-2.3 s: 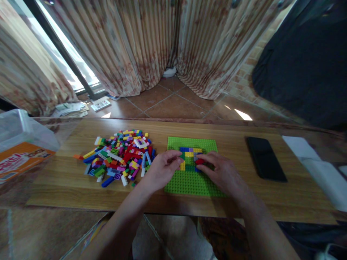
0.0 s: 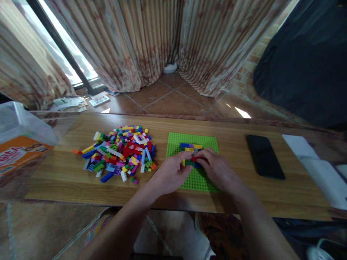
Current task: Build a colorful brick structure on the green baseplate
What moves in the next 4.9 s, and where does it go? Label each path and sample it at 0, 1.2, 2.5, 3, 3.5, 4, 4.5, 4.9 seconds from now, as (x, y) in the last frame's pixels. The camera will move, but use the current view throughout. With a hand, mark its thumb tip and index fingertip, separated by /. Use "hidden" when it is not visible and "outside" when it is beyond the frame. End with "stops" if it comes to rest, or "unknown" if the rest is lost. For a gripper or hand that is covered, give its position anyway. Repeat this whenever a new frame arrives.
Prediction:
left hand: (191, 167)/(195, 157) (193, 166)/(197, 164) (195, 170)/(197, 167) (176, 151)/(183, 146) (144, 133)/(147, 128) (135, 145)/(142, 147) (119, 148)/(130, 142) (119, 152)/(125, 151)
right hand: (198, 159)/(195, 160) (200, 159)/(200, 157) stops

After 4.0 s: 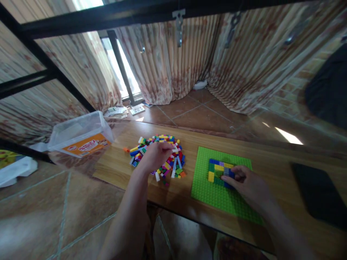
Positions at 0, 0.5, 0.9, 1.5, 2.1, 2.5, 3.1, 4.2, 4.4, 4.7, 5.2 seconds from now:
small orange brick: (183, 174) (183, 174) (183, 174) (183, 174) (183, 174) (183, 174) (183, 173) (225, 171) (223, 171) stops
left hand: (171, 151)/(176, 154) (157, 151)/(166, 147) (158, 154)/(161, 154) (164, 152)/(163, 154) (209, 167)/(212, 171) (189, 148)/(190, 156) (177, 156)/(171, 164) (178, 148)/(178, 151) stops
right hand: (222, 176)/(231, 174) (222, 176)/(231, 175) (222, 176)/(231, 175) (226, 173)/(230, 174) (238, 168)/(234, 168) (226, 170)/(221, 171) (182, 177)/(183, 175) (226, 173)/(225, 171) (224, 173)/(222, 170) stops

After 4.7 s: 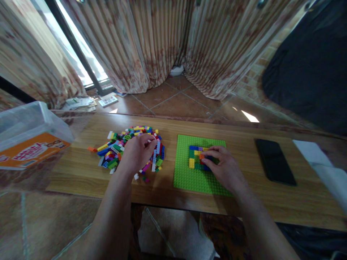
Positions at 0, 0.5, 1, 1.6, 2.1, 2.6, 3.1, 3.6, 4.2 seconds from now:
left hand: (157, 142)/(157, 146) (157, 141)/(157, 145) (157, 142)/(157, 145) (155, 142)/(156, 146) (156, 142)/(157, 146) (157, 142)/(157, 144) (157, 143)/(158, 145) (148, 139)/(151, 142) (149, 140)/(152, 141)
right hand: (203, 158)/(200, 155) (201, 158)/(200, 155) (203, 156)/(203, 154) (201, 154)/(204, 154) (201, 155)/(209, 157) (208, 150)/(209, 156) (200, 156)/(208, 157) (200, 156)/(209, 158) (170, 167)/(158, 164)

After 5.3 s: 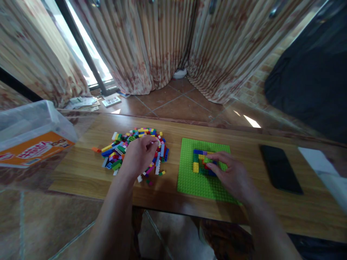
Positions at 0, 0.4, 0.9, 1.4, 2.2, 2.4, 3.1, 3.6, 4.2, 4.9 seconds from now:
left hand: (157, 143)/(159, 145) (160, 143)/(161, 145) (160, 143)/(162, 145) (163, 145)/(164, 147) (189, 165)/(190, 167) (187, 168)/(188, 169) (187, 168)/(188, 169) (195, 171)/(199, 169) (197, 174)/(201, 169) (195, 175)/(200, 169)
right hand: (207, 163)/(205, 159) (203, 166)/(200, 165) (202, 167)/(200, 164) (211, 159)/(212, 162) (215, 156)/(214, 161) (214, 156)/(213, 161) (217, 157)/(216, 156) (207, 164)/(208, 158) stops

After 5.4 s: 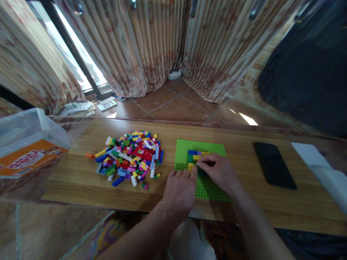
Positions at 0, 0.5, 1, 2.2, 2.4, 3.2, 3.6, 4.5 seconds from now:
green baseplate with brick structure: (203, 169) (203, 169) (203, 169) (210, 167) (206, 165) (200, 166) stops
left hand: (192, 182)/(194, 169) (195, 181)/(195, 170) (193, 181)/(195, 170) (221, 205)/(224, 188) (216, 197)/(219, 185) (224, 206)/(223, 206) (219, 200)/(219, 200) (195, 184)/(206, 179)
right hand: (198, 163)/(198, 164) (198, 163)/(198, 166) (206, 157)/(204, 160) (204, 147)/(198, 145) (201, 147)/(196, 145) (200, 149)/(202, 145) (189, 154)/(194, 143) (145, 179)/(143, 172)

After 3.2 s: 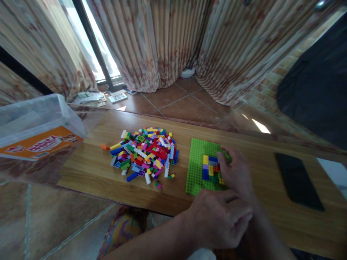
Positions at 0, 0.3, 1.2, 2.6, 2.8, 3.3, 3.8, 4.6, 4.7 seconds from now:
small purple brick: hidden hidden hidden hidden hidden (199, 163) (214, 162) (216, 172) (216, 172)
left hand: (251, 219)/(247, 218) (245, 211)/(243, 210) (229, 193)/(239, 188) (200, 160)/(207, 160) (191, 154)/(190, 144) (196, 162)/(201, 154) (196, 163)/(202, 155) (206, 170)/(207, 167) (206, 170)/(207, 168)
right hand: (219, 153)/(220, 148) (206, 156)/(211, 146) (160, 178)/(158, 170) (170, 169)/(167, 159) (192, 165)/(187, 156) (200, 166)/(196, 159) (213, 166)/(211, 163) (216, 176)/(213, 173) (217, 176)/(214, 173)

